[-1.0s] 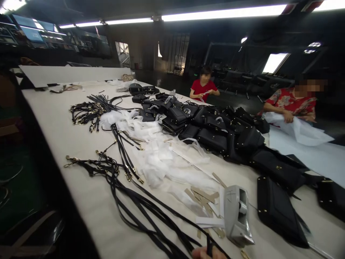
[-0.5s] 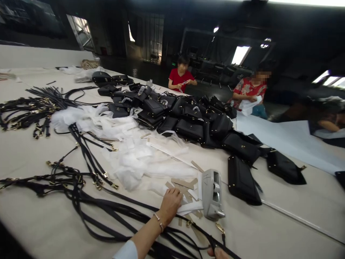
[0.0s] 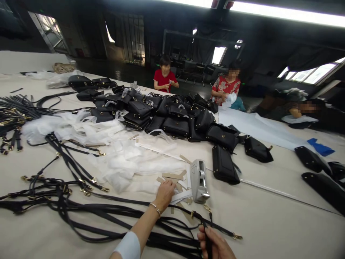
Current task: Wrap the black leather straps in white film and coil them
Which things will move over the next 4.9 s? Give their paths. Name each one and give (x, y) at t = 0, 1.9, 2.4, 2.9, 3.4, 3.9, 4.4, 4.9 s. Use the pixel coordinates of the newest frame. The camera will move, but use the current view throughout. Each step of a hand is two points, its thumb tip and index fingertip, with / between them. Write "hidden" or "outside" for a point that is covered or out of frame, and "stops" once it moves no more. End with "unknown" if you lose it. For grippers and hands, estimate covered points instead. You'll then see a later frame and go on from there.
black leather strap with gold clasps: (208, 241) outside hidden outside outside outside outside outside
right hand: (206, 226)/(201, 229) outside unknown

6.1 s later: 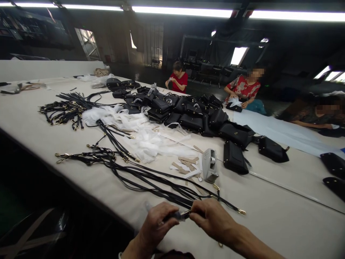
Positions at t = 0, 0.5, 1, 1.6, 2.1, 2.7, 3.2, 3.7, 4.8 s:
black leather strap with gold clasps: (186, 214) (186, 216) (174, 227) (119, 253) (73, 226) (49, 187) (49, 184) hidden (182, 219)
white film sleeve: (175, 216) (175, 218) (165, 229) outside hidden hidden hidden hidden (182, 219)
left hand: (178, 221)/(180, 214) (177, 221)/(177, 222) (167, 224)/(167, 229) (86, 257)/(102, 254) unknown
right hand: (193, 216)/(193, 220) (196, 221)/(196, 225) (178, 234)/(179, 233) (133, 242)/(147, 235) (130, 191)/(152, 174) (165, 130)/(176, 128) unknown

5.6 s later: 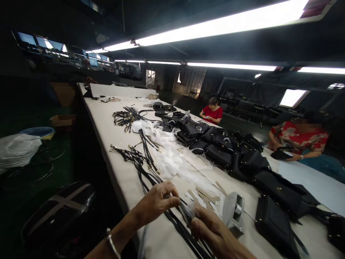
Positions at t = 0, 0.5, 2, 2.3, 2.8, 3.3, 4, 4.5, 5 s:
black leather strap with gold clasps: (187, 211) (205, 173) (194, 202) (187, 215) (213, 184) (199, 208) (202, 247) outside outside
white film sleeve: (187, 211) (205, 173) (194, 202) (187, 215) (213, 184) (199, 208) (202, 247) outside outside
left hand: (183, 202)/(180, 207) (193, 210)/(197, 214) (182, 209)/(181, 207) (186, 206)/(181, 215) (191, 214)/(194, 218) (184, 225)/(189, 221) (198, 238)/(193, 238) (207, 253)/(204, 253) outside
right hand: (192, 220)/(191, 231) (222, 171)/(212, 164) (192, 216)/(196, 216) (192, 209)/(187, 231) (225, 176)/(219, 169) (189, 228)/(195, 224) (204, 230)/(198, 255) (227, 236)/outside (214, 233)/(207, 254)

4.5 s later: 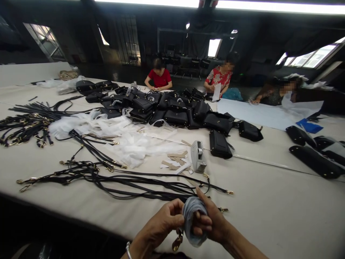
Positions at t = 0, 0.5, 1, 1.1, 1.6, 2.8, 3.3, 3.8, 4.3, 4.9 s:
black leather strap with gold clasps: (194, 220) (190, 219) (172, 210) (172, 209) (172, 208) hidden (164, 182) (175, 188) (178, 190) (178, 188)
white film sleeve: (194, 220) (190, 219) (172, 210) (172, 209) (172, 208) hidden (164, 182) (175, 188) (178, 190) (178, 188)
brown and white paper strip: hidden hidden hidden hidden hidden (184, 163) (176, 189) (170, 194) (169, 191) (171, 190)
left hand: (187, 221)/(186, 214) (189, 231)/(190, 228) (174, 216)/(175, 218) (173, 218)/(175, 214) (171, 217)/(173, 211) unknown
right hand: (197, 184)/(199, 218) (189, 186)/(189, 205) (181, 214)/(179, 212) (181, 214)/(180, 213) (180, 201)/(180, 202) (186, 166)/(189, 168) (182, 191)/(182, 193) (180, 193)/(173, 195) (177, 197)/(175, 194) (177, 191)/(175, 191)

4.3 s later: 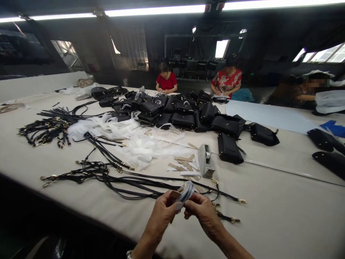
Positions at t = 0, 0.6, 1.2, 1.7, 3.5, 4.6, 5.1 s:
black leather strap with gold clasps: (184, 195) (185, 193) (188, 195) (192, 191) (189, 177) hidden (157, 93)
white film sleeve: (184, 195) (185, 193) (188, 195) (192, 191) (189, 177) hidden (157, 93)
brown and white paper strip: (175, 196) (177, 194) (180, 201) (188, 195) (184, 175) hidden hidden
left hand: (185, 202)/(183, 200) (181, 197)/(178, 202) (175, 200)/(179, 201) (179, 209)/(187, 192) (186, 172)/(184, 172) unknown
right hand: (183, 202)/(181, 199) (184, 196)/(181, 196) (180, 201)/(181, 203) (191, 194)/(186, 195) (214, 177)/(214, 184) unknown

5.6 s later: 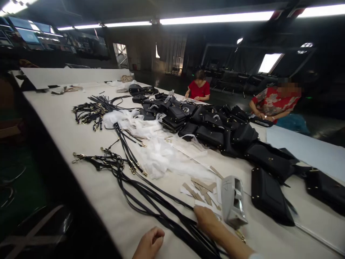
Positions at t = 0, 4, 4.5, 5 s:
black leather strap with gold clasps: (193, 209) (220, 257) outside outside
white film sleeve: hidden (174, 221) outside outside
left hand: (164, 240)/(164, 241) outside outside outside
right hand: (194, 217)/(193, 213) (208, 250)/(204, 233) outside outside

